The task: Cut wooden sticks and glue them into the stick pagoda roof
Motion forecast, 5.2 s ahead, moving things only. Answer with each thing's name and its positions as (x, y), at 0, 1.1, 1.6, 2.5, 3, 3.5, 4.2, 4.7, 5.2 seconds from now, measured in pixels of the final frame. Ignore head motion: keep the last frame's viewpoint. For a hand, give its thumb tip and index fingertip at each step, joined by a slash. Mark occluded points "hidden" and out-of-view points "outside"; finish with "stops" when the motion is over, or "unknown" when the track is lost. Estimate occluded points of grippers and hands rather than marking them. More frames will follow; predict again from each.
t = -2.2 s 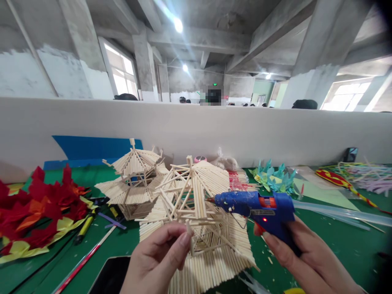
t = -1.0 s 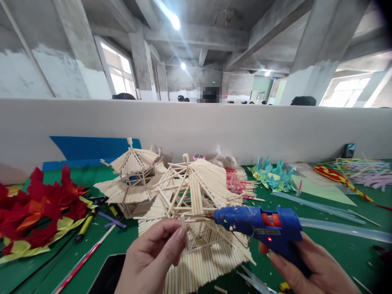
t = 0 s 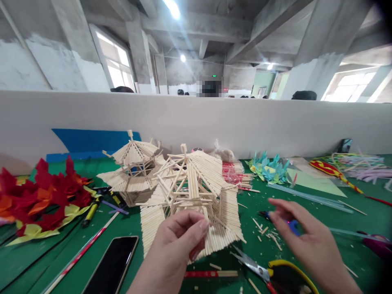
short wooden stick: (205, 216) (200, 191) (197, 188) stops
right hand: (275, 216)/(271, 203) (204, 201)/(198, 177) (202, 200)/(197, 176) (200, 201)/(197, 173) (204, 201)/(199, 175) (203, 200)/(196, 178) (203, 198)/(198, 171) stops

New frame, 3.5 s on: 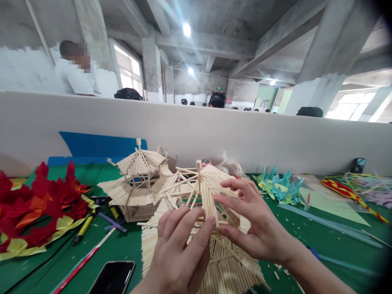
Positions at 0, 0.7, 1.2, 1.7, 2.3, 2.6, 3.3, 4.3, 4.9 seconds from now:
left hand: (199, 238)/(214, 223) (199, 238)/(214, 223) (198, 236)/(214, 222) (199, 235)/(217, 218) (203, 233)/(218, 219) (201, 234)/(218, 219) (187, 239)/(197, 236) (193, 254)/(204, 248) outside
right hand: (223, 228)/(214, 201) (222, 227)/(217, 193) (222, 229)/(218, 193) (222, 227)/(218, 192) (221, 226)/(214, 201) (224, 227)/(218, 197) (247, 222)/(240, 204) (292, 269)/(292, 262) outside

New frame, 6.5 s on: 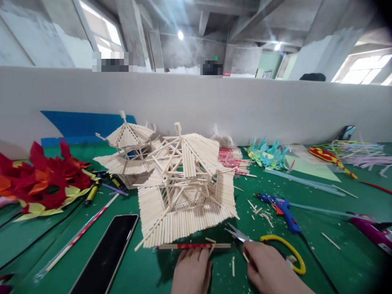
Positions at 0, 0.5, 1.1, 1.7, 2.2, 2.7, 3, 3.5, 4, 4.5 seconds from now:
short wooden stick: (246, 258) (219, 225) (197, 192) (192, 170) (188, 165) stops
left hand: (204, 263)/(211, 254) (225, 233)/(227, 245) (203, 196)/(200, 203) (192, 189)/(196, 190) (192, 185)/(197, 185) stops
right hand: (255, 259)/(247, 261) (219, 223)/(217, 225) (205, 212)/(196, 178) (198, 183)/(194, 159) (196, 179)/(190, 155) (196, 180)/(191, 154) (197, 178)/(190, 153) (197, 179)/(189, 152) (200, 182)/(194, 154) (198, 179)/(191, 152)

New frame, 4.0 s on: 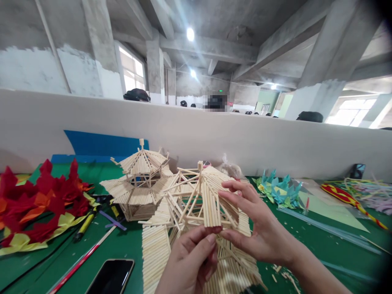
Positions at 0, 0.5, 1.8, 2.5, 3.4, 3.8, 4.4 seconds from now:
left hand: (219, 237)/(220, 236) (219, 236)/(219, 237) (221, 236)/(222, 236) (219, 230)/(216, 249) (225, 230)/(223, 235) stops

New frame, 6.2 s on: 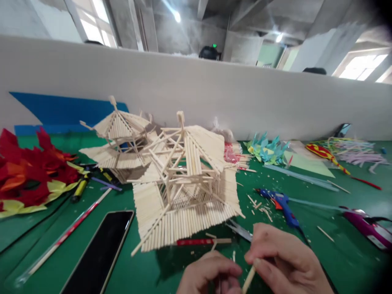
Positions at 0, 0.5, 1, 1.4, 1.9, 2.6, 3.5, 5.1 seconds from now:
red and yellow handled scissors: (247, 235) (247, 235) (266, 243) (283, 246) (288, 289) (263, 291) hidden outside
short wooden stick: (249, 279) outside (222, 281) (220, 270) (225, 259) (226, 268) hidden (235, 285)
right hand: (252, 262)/(246, 268) (275, 286)/outside (289, 256)/(278, 243) (301, 260)/(290, 248) outside/(275, 274) outside/(253, 277) unknown

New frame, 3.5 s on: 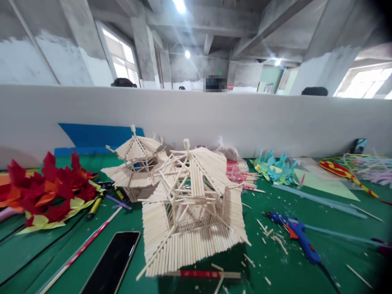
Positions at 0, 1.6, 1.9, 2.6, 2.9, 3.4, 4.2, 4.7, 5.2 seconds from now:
red and yellow handled scissors: hidden outside outside outside outside outside (292, 281) outside outside

